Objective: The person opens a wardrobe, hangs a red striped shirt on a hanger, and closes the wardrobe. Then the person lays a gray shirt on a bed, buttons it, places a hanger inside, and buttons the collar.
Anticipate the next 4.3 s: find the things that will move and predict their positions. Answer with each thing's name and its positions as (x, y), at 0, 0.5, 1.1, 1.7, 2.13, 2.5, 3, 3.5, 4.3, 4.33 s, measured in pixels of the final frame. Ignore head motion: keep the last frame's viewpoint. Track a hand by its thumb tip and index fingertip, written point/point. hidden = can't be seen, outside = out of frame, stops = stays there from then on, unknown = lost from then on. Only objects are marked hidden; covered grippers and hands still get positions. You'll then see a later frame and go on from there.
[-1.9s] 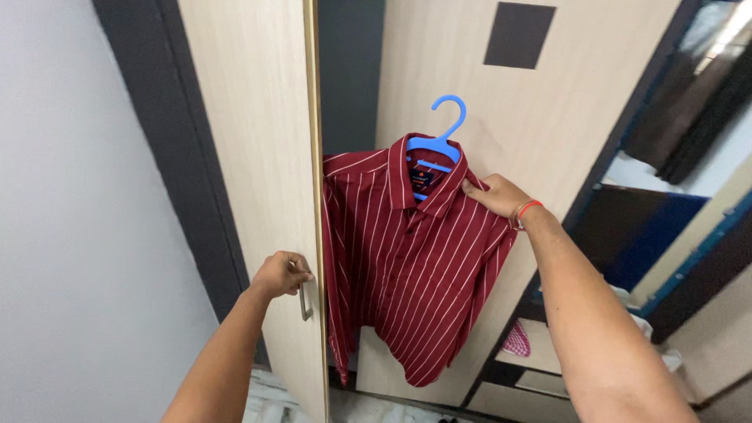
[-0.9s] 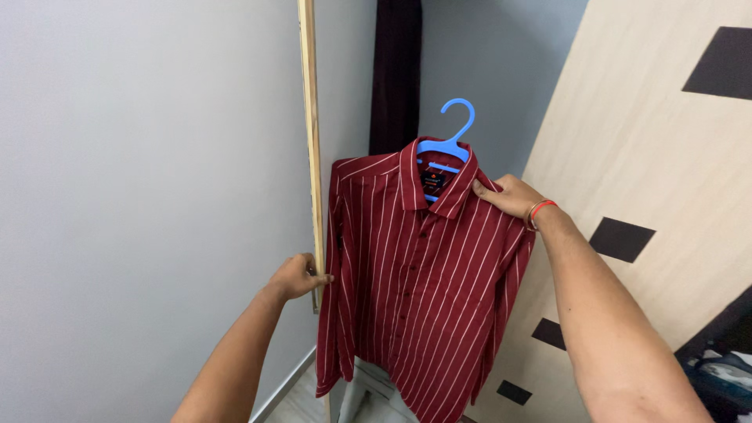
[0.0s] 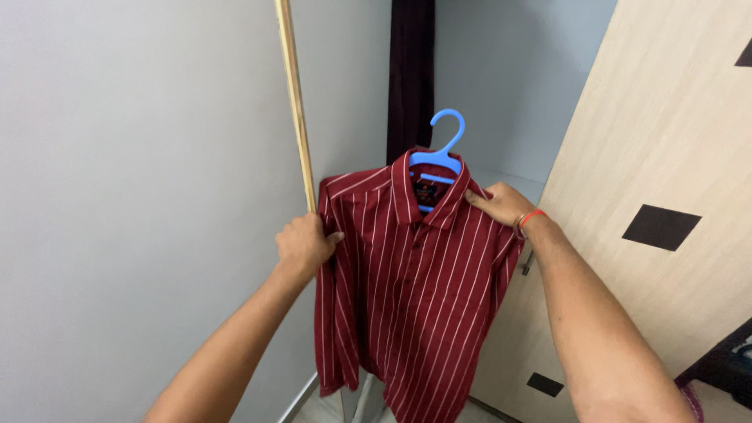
red striped shirt on blue hanger: (409, 282) (407, 285) (416, 273) (433, 261) (439, 272) (459, 297) (481, 347) (503, 366) (507, 353) (508, 353)
plain light wood wardrobe door: (341, 141) (321, 125) stops
wardrobe door with dark squares: (646, 200) (646, 200) (684, 207) (700, 213) (680, 237) (708, 246) outside outside outside outside
left hand: (343, 238)/(318, 240) (397, 177)/(380, 185) (410, 179)/(398, 192) (423, 188)/(407, 194) (445, 193)/(433, 199) (479, 212)/(464, 214) (529, 246)/(508, 246) (545, 259)/(526, 259) stops
right hand: (461, 194)/(474, 216) (467, 197)/(482, 219) (523, 234)/(528, 243) (541, 256)/(541, 256) (571, 299)/(560, 292) (600, 338)/(591, 336) (651, 405)/(637, 397) outside (671, 410)/outside (670, 410)/outside

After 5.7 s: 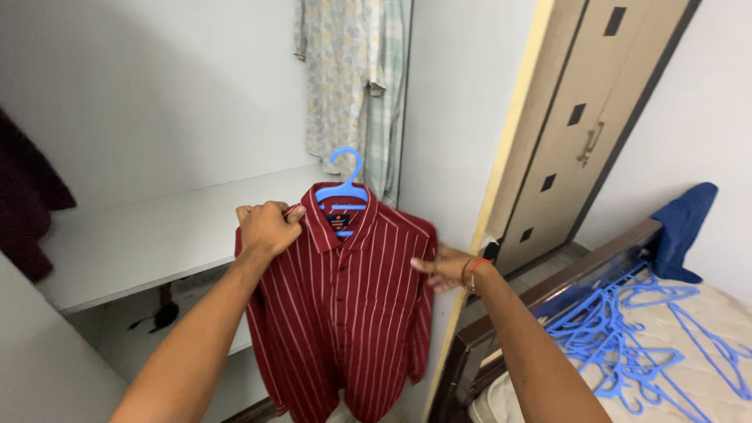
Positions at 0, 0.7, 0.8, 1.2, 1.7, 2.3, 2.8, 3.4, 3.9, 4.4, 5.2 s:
red striped shirt on blue hanger: (338, 300) (305, 272) (295, 272) (278, 246) (251, 221) (158, 165) (68, 110) outside outside outside outside
left hand: (301, 209)/(288, 228) (267, 178)/(256, 193) (257, 172)/(245, 187) (222, 139)/(193, 148) (150, 108)/(124, 123) (5, 62)/outside outside outside outside outside outside
right hand: (413, 261)/(441, 248) (366, 193)/(369, 192) (358, 186)/(357, 191) (332, 139)/(327, 145) (290, 113)/(288, 112) (202, 80)/(206, 52) (83, 26)/outside outside outside outside outside

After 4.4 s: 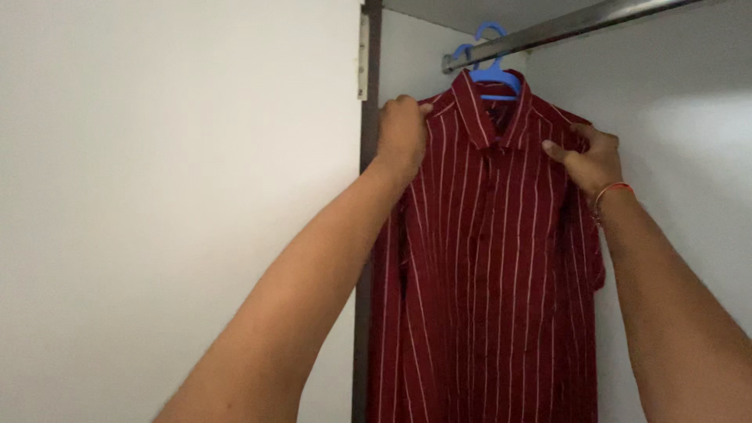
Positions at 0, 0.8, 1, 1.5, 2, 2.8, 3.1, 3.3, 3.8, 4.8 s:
red striped shirt on blue hanger: (484, 247) (474, 255) (474, 260) (471, 259) (470, 242) (467, 252) stops
left hand: (429, 107)/(416, 122) (433, 154)/(410, 118) (445, 195)/(431, 144) (442, 257)/(444, 224) (482, 302)/(476, 262) (610, 405)/(597, 354) outside/(673, 422) outside unknown
right hand: (543, 147)/(572, 128) (521, 189)/(538, 173) (512, 202)/(528, 193) (496, 222)/(507, 215) (536, 260)/(545, 254) outside/(723, 408) outside outside outside unknown

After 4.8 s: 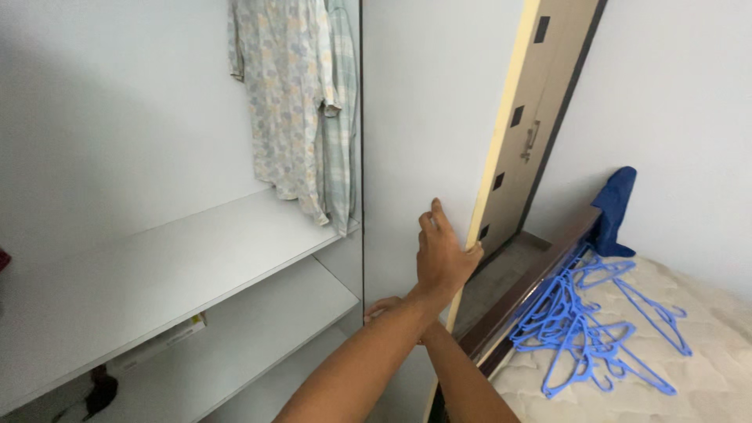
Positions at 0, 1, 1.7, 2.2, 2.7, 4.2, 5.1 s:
wardrobe door with dark squares: (429, 176) (366, 236) (277, 268) (222, 264) (225, 219) outside outside
left hand: (481, 246)/(432, 199) (394, 267)/(367, 228) (324, 256)/(317, 251) (272, 235)/(263, 240) (241, 223)/(232, 227) (230, 289)/(204, 302) outside
right hand: (373, 317)/(367, 315) (389, 322)/(389, 308) (337, 298)/(337, 303) (290, 288)/(295, 289) (257, 279)/(266, 281) (265, 324)/(281, 318) outside

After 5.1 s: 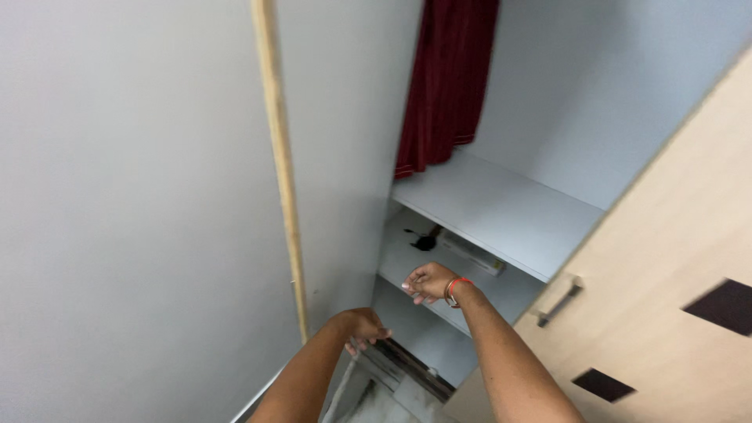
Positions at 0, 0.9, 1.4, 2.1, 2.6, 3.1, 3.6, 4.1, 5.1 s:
plain light wood wardrobe door: (341, 176) (353, 208) (377, 228) (461, 222) (481, 200) (491, 195) (494, 184) (503, 181) (526, 176)
wardrobe door with dark squares: (652, 300) (652, 300) (652, 300) (652, 300) (652, 300) outside outside outside (729, 313)
left hand: (391, 332)/(381, 338) (315, 282)/(316, 286) (356, 285)/(347, 284) (452, 290)/(433, 305) (487, 285)/(467, 301) (525, 274)/(508, 286) (539, 278)/(517, 292) (551, 282)/(525, 293) (643, 375)/(624, 380)
right hand: (403, 284)/(407, 287) (332, 304)/(354, 275) (367, 306)/(371, 299) (472, 320)/(467, 304) (511, 303)/(505, 297) (561, 309)/(563, 310) (568, 305)/(566, 309) (576, 305)/(571, 312) (659, 402)/(653, 398)

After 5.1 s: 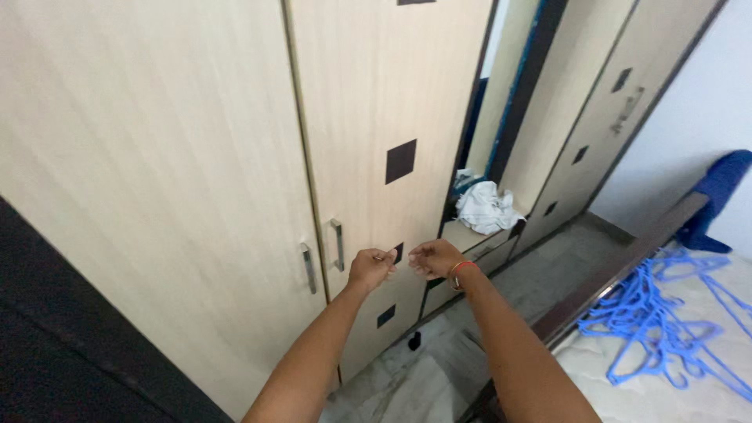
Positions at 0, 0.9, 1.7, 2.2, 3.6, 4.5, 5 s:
left hand: (395, 253)/(392, 264) (636, 334)/(629, 325) outside outside unknown
right hand: (413, 257)/(409, 257) (679, 362)/(666, 355) outside outside unknown

